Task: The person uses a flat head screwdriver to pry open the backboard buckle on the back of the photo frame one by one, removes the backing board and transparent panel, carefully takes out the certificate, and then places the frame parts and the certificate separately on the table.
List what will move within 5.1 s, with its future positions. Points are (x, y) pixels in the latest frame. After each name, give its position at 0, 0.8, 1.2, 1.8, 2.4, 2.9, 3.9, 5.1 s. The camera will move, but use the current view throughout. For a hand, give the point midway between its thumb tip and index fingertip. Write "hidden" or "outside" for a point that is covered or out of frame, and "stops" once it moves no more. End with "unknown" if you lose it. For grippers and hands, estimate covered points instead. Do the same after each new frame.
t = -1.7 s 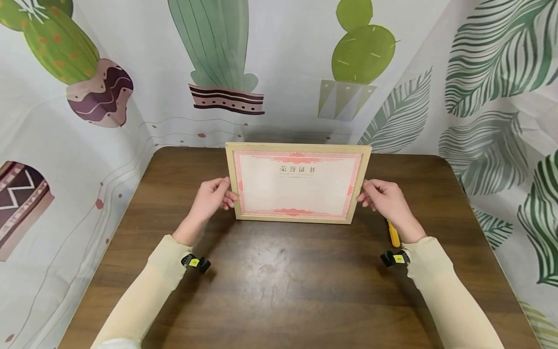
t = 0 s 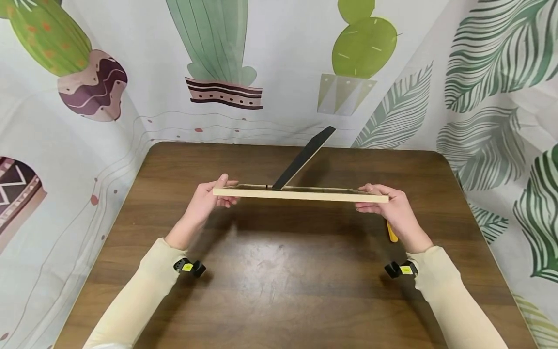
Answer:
wooden photo frame with certificate: (298, 193) (294, 204) (293, 207) (292, 208) stops
left hand: (233, 179) (238, 200) (238, 201) (239, 204) (239, 203) (236, 206) (234, 230) (232, 212)
right hand: (363, 190) (355, 201) (351, 205) (349, 205) (349, 206) (349, 205) (345, 177) (354, 198)

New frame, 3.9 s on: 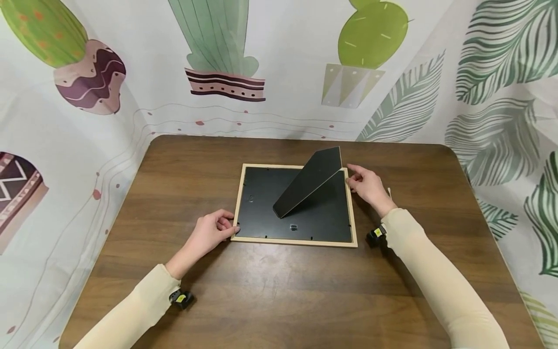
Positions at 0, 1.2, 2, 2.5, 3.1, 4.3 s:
left hand: (236, 225) (234, 207) (231, 195) (242, 222) (250, 202) (256, 202)
right hand: (349, 172) (359, 193) (364, 206) (353, 199) (358, 218) (339, 214)

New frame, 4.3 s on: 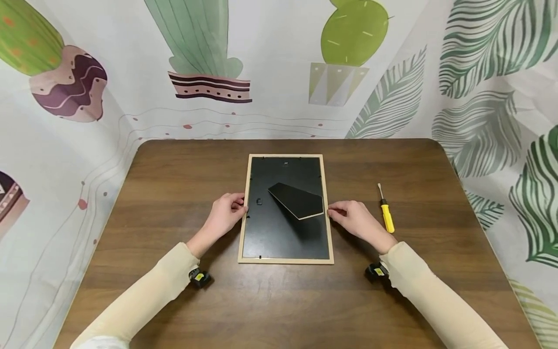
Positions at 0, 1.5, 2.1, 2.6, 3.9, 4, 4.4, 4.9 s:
yellow-handled flat head screwdriver: (385, 208) (385, 208) (385, 208) (385, 208) (376, 207) (372, 204) (329, 183) (272, 199)
left hand: (247, 203) (246, 212) (246, 212) (246, 212) (246, 229) stops
right hand: (330, 212) (324, 238) (323, 239) (352, 213) (392, 212) (389, 208) (356, 187) (310, 201)

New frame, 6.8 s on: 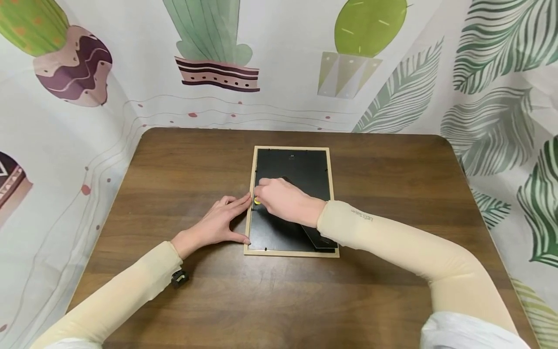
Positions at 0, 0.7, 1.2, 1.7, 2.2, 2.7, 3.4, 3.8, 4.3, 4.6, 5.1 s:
yellow-handled flat head screwdriver: (257, 202) (270, 199) (279, 197) (289, 190) (281, 171) (281, 171) (277, 165) (261, 160) (276, 162) (281, 169) (273, 164)
right hand: (259, 200) (249, 199) (283, 196) (297, 184) (291, 171) (290, 171) (282, 165) (260, 155) (279, 159) (288, 172) (281, 165)

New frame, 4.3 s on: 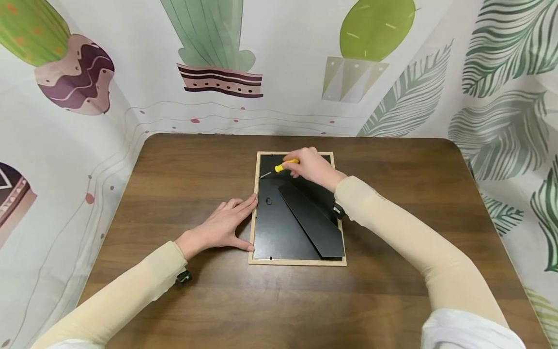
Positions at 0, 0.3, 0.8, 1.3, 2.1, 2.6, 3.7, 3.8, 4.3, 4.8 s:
yellow-handled flat head screwdriver: (280, 168) (285, 175) (277, 170) (263, 169) (267, 168) (284, 167) (279, 184) (279, 183) (282, 183) (277, 183)
right hand: (283, 164) (292, 177) (285, 171) (265, 165) (268, 163) (289, 164) (279, 190) (279, 190) (281, 186) (276, 184)

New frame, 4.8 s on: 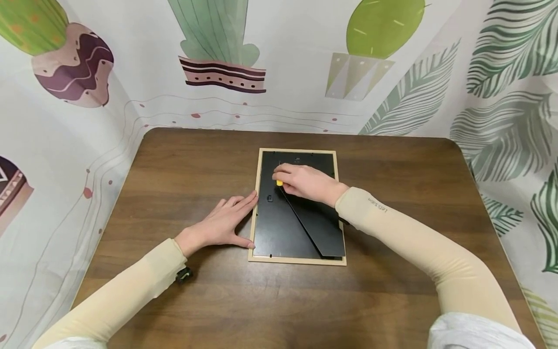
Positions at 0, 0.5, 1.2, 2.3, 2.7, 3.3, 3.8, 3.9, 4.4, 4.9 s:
yellow-handled flat head screwdriver: (279, 180) (278, 170) (274, 169) (275, 142) (271, 145) (273, 169) (276, 154) (276, 148) (274, 136) (277, 168)
right hand: (278, 182) (280, 178) (275, 176) (274, 145) (273, 152) (275, 177) (276, 154) (275, 151) (273, 137) (278, 173)

